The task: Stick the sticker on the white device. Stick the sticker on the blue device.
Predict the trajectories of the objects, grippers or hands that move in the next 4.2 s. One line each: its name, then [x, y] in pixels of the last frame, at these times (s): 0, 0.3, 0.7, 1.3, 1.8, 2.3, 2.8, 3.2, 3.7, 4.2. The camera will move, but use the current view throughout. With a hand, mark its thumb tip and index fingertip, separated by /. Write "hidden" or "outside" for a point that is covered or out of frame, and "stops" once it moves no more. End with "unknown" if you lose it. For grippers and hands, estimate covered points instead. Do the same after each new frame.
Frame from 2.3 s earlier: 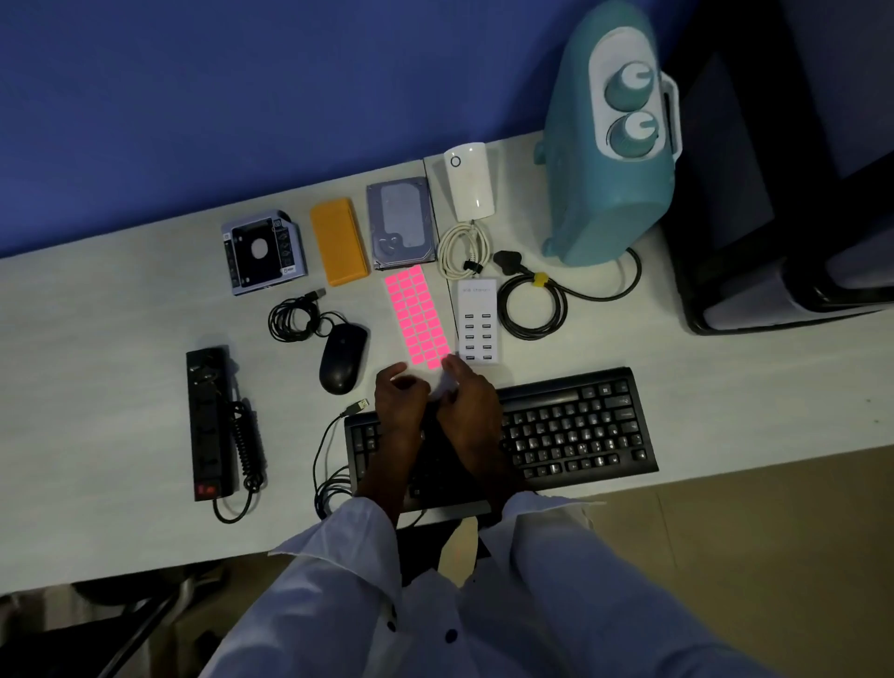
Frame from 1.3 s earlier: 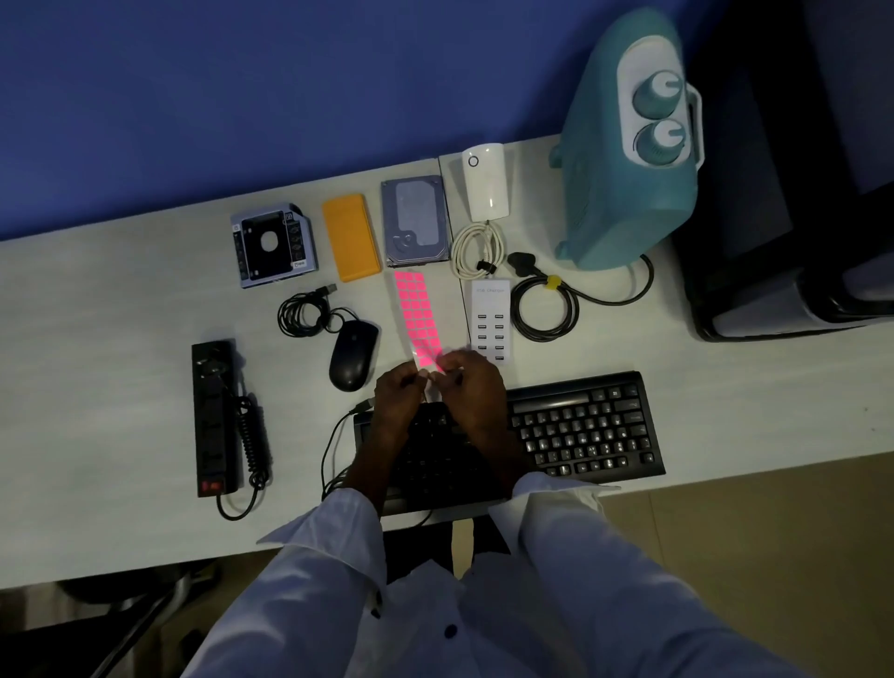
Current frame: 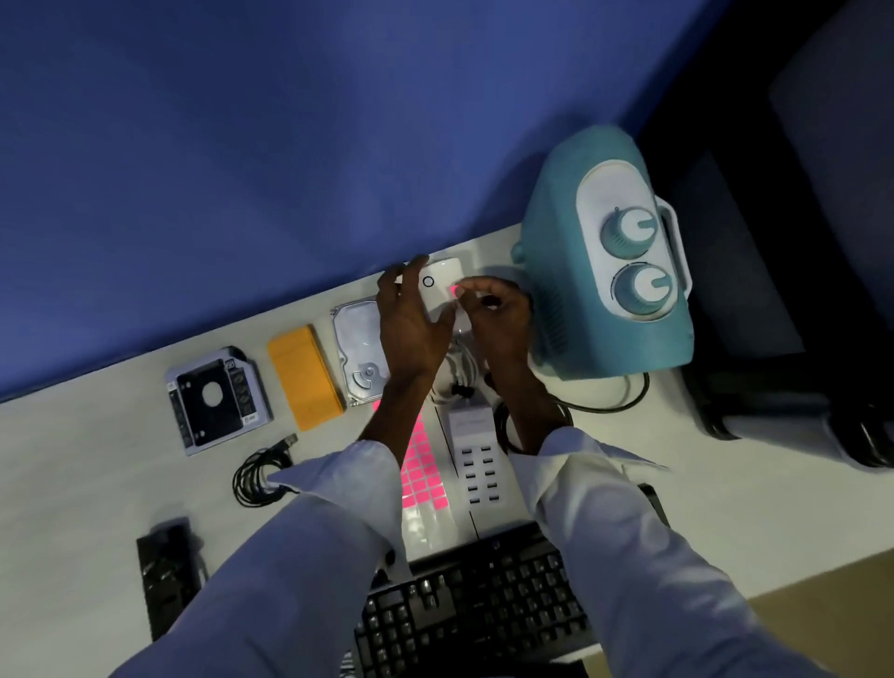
sheet of pink stickers: [422, 475] [422, 475] [422, 475] [422, 475] [422, 475] [414, 491] [410, 526] [394, 530] [459, 556] [459, 556]
small pink sticker: hidden hidden hidden hidden hidden hidden [444, 537] [440, 532] [515, 509] [688, 466]
left hand: [451, 301]/[422, 262] [452, 290]/[427, 255] [452, 290]/[424, 255] [414, 489]/[397, 456] [434, 534]/[399, 508] [436, 530]/[428, 513] [426, 530]/[427, 528] [430, 526]/[434, 532] [426, 539]/[395, 543] [745, 354]/[606, 310]
right hand: [460, 291]/[457, 287] [449, 285]/[453, 276] [448, 284]/[466, 280] [439, 466]/[433, 446] [444, 551]/[446, 527] [452, 537]/[455, 508] [436, 550]/[447, 530] [442, 537]/[441, 533] [517, 514]/[514, 516] [699, 479]/[691, 452]

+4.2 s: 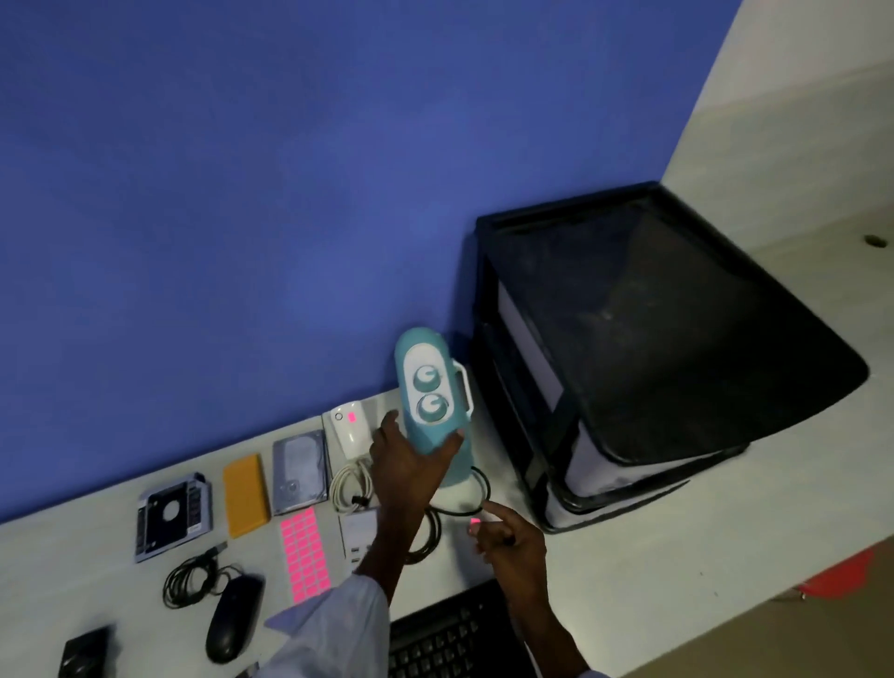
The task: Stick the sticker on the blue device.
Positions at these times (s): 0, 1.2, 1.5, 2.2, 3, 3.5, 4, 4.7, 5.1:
light blue fan heater: [433, 403] [409, 404] [387, 410] [345, 450] [341, 449] [354, 437] [397, 416] [446, 399] [450, 406]
small pink sticker: [475, 521] [470, 439] [463, 433] [396, 432] [354, 427] hidden hidden hidden hidden
left hand: [466, 431]/[406, 414] [437, 417]/[385, 410] [384, 427]/[364, 422] [263, 525]/[304, 496] [269, 525]/[311, 499] [304, 493]/[316, 471] [414, 434]/[365, 411] [482, 420]/[408, 400] [418, 471]/[392, 468]
right hand: [483, 531]/[477, 511] [473, 446]/[474, 438] [468, 440]/[468, 433] [404, 432]/[397, 425] [354, 428]/[376, 419] [442, 446]/[430, 451] [452, 458]/[454, 463] [491, 451]/[475, 461] [459, 504]/[478, 507]

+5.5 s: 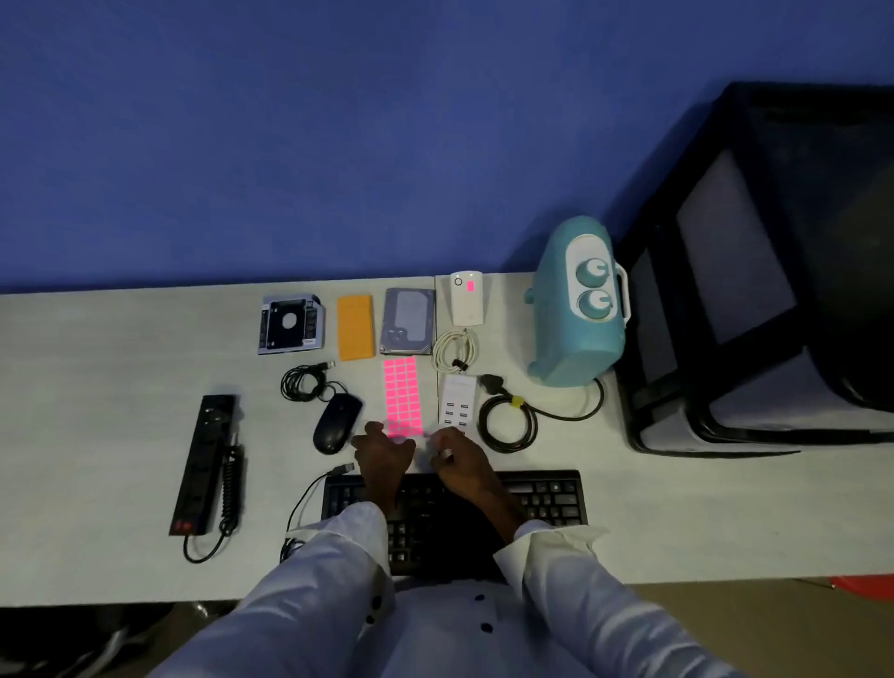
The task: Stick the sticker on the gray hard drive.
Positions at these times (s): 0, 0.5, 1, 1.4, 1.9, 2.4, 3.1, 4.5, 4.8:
sheet of pink stickers: [402, 403] [385, 397] [398, 398] [398, 397] [389, 413] [419, 426] stops
small pink sticker: hidden hidden hidden [403, 427] [399, 427] [419, 415] [419, 351] [410, 303] [410, 303]
left hand: [414, 443]/[384, 435] [412, 434]/[392, 430] [405, 430]/[399, 439] [394, 441]/[396, 437] [393, 438]/[398, 431] [377, 446]/[371, 437] [407, 399]/[409, 385] [402, 375]/[400, 366] [409, 442]/[381, 431]
right hand: [430, 460]/[432, 451] [398, 464]/[401, 447] [406, 443]/[408, 422] [400, 440]/[405, 421] [401, 430]/[401, 428] [421, 422]/[409, 416] [420, 347]/[417, 342] [420, 333]/[416, 321] [427, 403]/[423, 386]

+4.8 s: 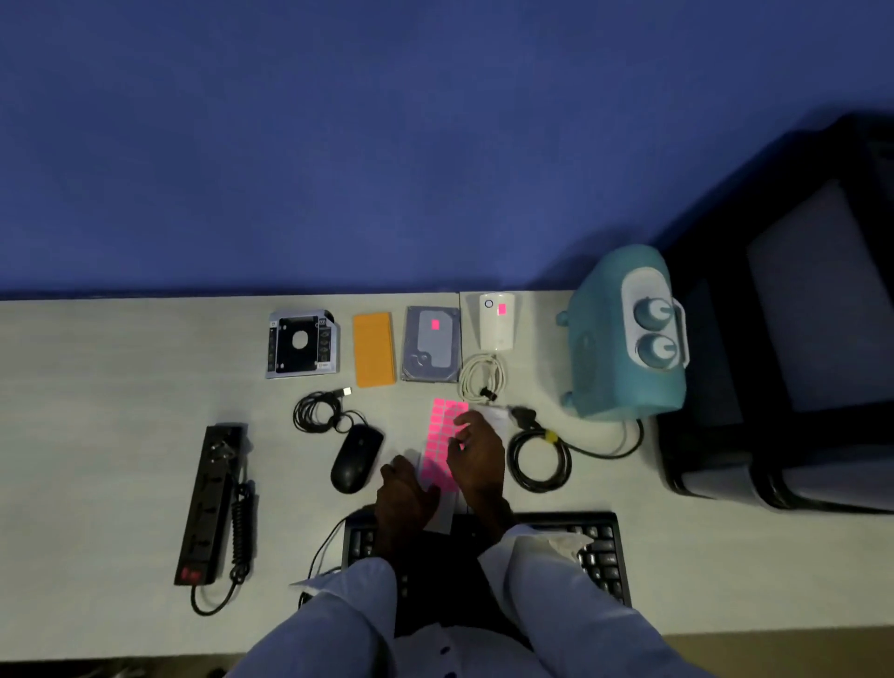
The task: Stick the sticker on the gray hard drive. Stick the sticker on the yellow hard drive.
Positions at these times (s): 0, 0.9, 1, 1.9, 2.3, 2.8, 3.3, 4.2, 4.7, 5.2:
sheet of pink stickers: [441, 454] [439, 464] [434, 465] [421, 454] stops
yellow hard drive: [373, 348] [373, 348] [373, 348] [373, 348] [373, 348] [373, 343] [372, 336] [379, 367] [375, 343] [375, 352]
small pink sticker: hidden hidden hidden [426, 473] [414, 444] [404, 376] [406, 352] [376, 359] hidden hidden
left hand: [438, 486]/[405, 470] [425, 511]/[430, 501] [424, 510]/[430, 501] [415, 476]/[421, 479] [403, 446]/[409, 445] [391, 365]/[357, 347] [378, 343]/[361, 328] [357, 369]/[382, 361] [391, 365]/[362, 338] [389, 384]/[368, 354]
right hand: [458, 444]/[453, 425] [435, 511]/[445, 505] [438, 508]/[443, 506] [428, 489]/[423, 485] [418, 456]/[416, 447] [413, 380]/[408, 375] [409, 354]/[407, 350] [375, 352]/[397, 339] [402, 388]/[407, 373] [430, 429]/[430, 413]

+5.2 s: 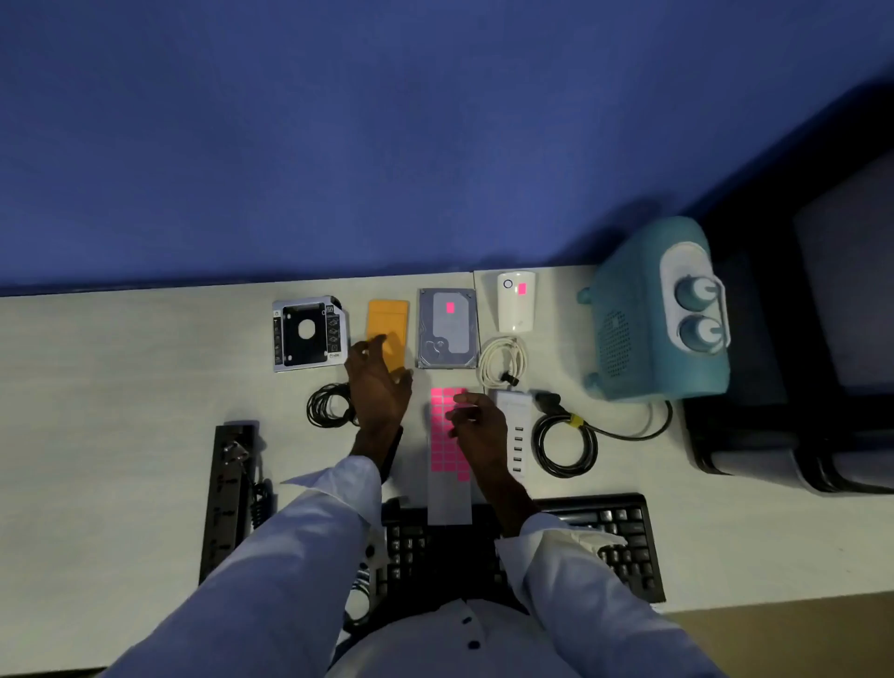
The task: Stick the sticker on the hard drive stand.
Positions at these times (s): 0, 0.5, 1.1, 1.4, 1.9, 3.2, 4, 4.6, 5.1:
sheet of pink stickers: [447, 450] [447, 450] [459, 457] [457, 457] [456, 452] [462, 429] stops
black and silver hard drive caddy: [310, 333] [310, 333] [310, 333] [310, 333] [310, 333] [310, 333] [311, 329] [325, 365] [330, 365]
small pink sticker: hidden hidden hidden hidden [473, 487] [430, 452] [361, 358] [329, 360] [319, 373]
left hand: [407, 374]/[383, 343] [451, 500]/[424, 480] [460, 499]/[456, 481] [462, 497]/[458, 480] [461, 499]/[457, 483] [395, 447]/[380, 442] [356, 350]/[296, 321] [292, 361]/[338, 356] [295, 365]/[343, 357]
right hand: [453, 419]/[452, 403] [475, 499]/[473, 487] [475, 510]/[478, 490] [472, 505]/[476, 485] [464, 497]/[473, 485] [430, 457]/[428, 443] [368, 360]/[365, 355] [333, 357]/[335, 353] [320, 364]/[341, 350]

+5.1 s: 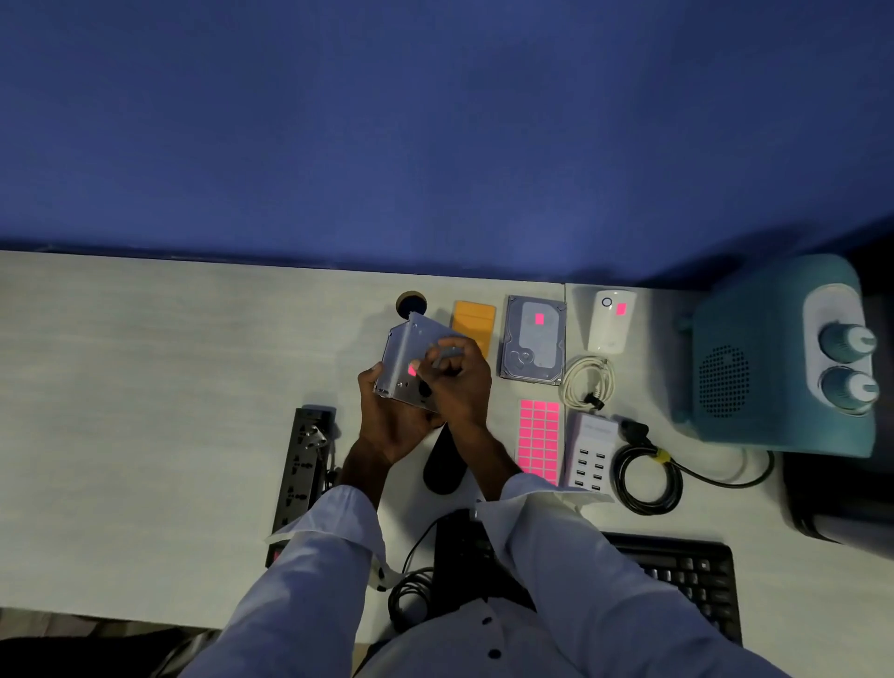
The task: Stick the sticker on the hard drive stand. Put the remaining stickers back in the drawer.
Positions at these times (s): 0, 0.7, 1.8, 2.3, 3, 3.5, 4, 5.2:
sheet of pink stickers: [539, 445] [539, 445] [539, 445] [540, 460] [613, 477] [821, 566] outside outside
black and silver hard drive caddy: [422, 363] [381, 324] [382, 335] stops
translucent plastic drawer: [855, 534] [855, 534] [855, 534] [855, 534] [855, 534] [855, 534] outside outside
left hand: [392, 360]/[437, 357] [425, 346]/[376, 318] [543, 502]/[508, 466] [527, 510]/[517, 490] [622, 519]/[619, 504] [838, 604]/[839, 601] outside outside
right hand: [414, 362]/[435, 349] [453, 400]/[463, 390] [551, 506]/[557, 496] [553, 526]/[551, 517] [636, 532]/[634, 524] [837, 641]/[835, 625] outside outside

